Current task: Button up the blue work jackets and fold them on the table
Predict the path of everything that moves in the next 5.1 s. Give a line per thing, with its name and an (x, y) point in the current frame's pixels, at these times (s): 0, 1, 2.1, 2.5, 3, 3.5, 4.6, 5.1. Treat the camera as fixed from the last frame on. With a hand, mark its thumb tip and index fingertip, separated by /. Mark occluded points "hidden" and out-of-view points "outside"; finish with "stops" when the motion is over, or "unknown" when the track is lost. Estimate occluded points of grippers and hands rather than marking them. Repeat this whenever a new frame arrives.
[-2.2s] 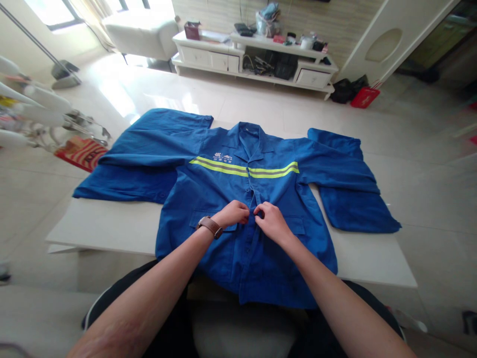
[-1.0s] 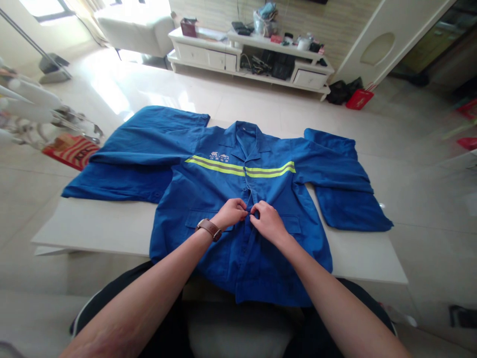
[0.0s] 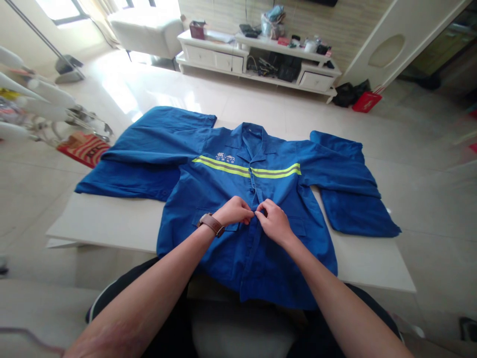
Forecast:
left hand: (253, 216)/(251, 219) (257, 217)/(252, 218) (247, 205)/(246, 210) (255, 206)/(257, 197) (252, 198)/(249, 199) (255, 197)/(258, 195) (248, 196)/(253, 193) (254, 186)/(257, 184)
right hand: (257, 211)/(257, 214) (259, 208)/(259, 210) (269, 214)/(258, 204) (266, 207)/(263, 196) (262, 213)/(255, 209) (261, 201)/(258, 201) (269, 192)/(268, 190) (265, 189)/(263, 187)

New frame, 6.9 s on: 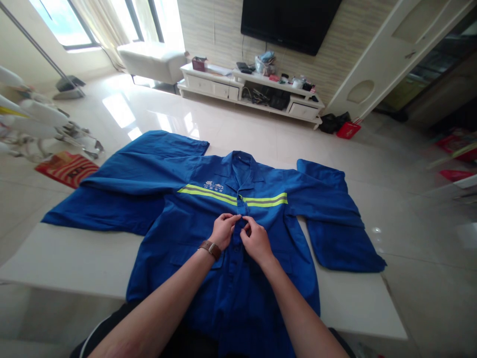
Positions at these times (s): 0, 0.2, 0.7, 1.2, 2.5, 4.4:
left hand: (243, 215)/(232, 216) (242, 216)/(233, 217) (240, 215)/(231, 217) (239, 214)/(229, 216) (240, 228)/(240, 220) (247, 259)/(252, 257)
right hand: (243, 230)/(239, 218) (243, 230)/(240, 218) (242, 230)/(240, 217) (244, 230)/(241, 217) (246, 229)/(243, 220) (237, 201)/(237, 199)

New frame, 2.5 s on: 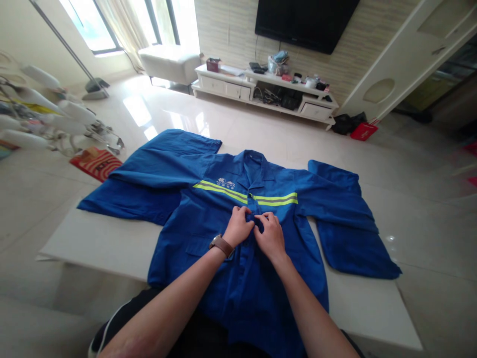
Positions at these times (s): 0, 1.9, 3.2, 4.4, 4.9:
left hand: (251, 224)/(252, 216) (258, 254)/(262, 253) (272, 267)/(268, 253) (275, 266)/(271, 251) unknown
right hand: (257, 226)/(254, 217) (248, 198)/(248, 197) (245, 193)/(250, 197) (249, 197)/(251, 197) (249, 195)/(252, 196)

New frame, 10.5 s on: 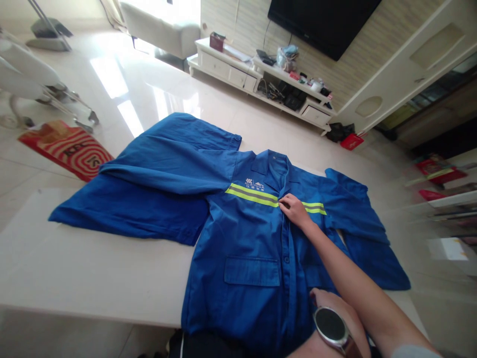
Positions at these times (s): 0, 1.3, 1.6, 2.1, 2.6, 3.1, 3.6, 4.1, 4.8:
blue work jacket with reflective stripes: (277, 233) (274, 235) (274, 235) (274, 235) (273, 243) (275, 253) (277, 251) (278, 248) (268, 244)
right hand: (281, 203)/(278, 204) (294, 218)/(288, 215) (385, 354)/(371, 329) outside outside outside/(353, 355) (399, 259)/(399, 262) (433, 220)/(419, 212) (332, 239)/(334, 225)

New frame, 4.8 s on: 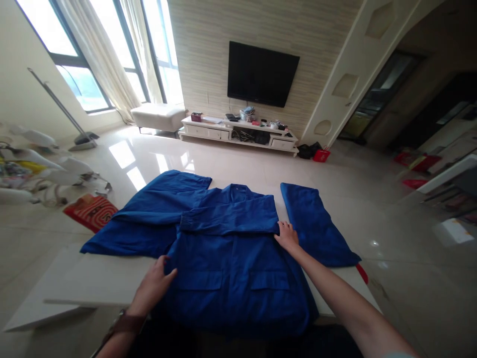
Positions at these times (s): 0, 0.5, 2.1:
left hand: (175, 266)/(172, 257) (195, 243)/(200, 235) (184, 185)/(184, 187)
right hand: (275, 234)/(276, 224) (291, 235)/(291, 227) (253, 268)/(244, 254)

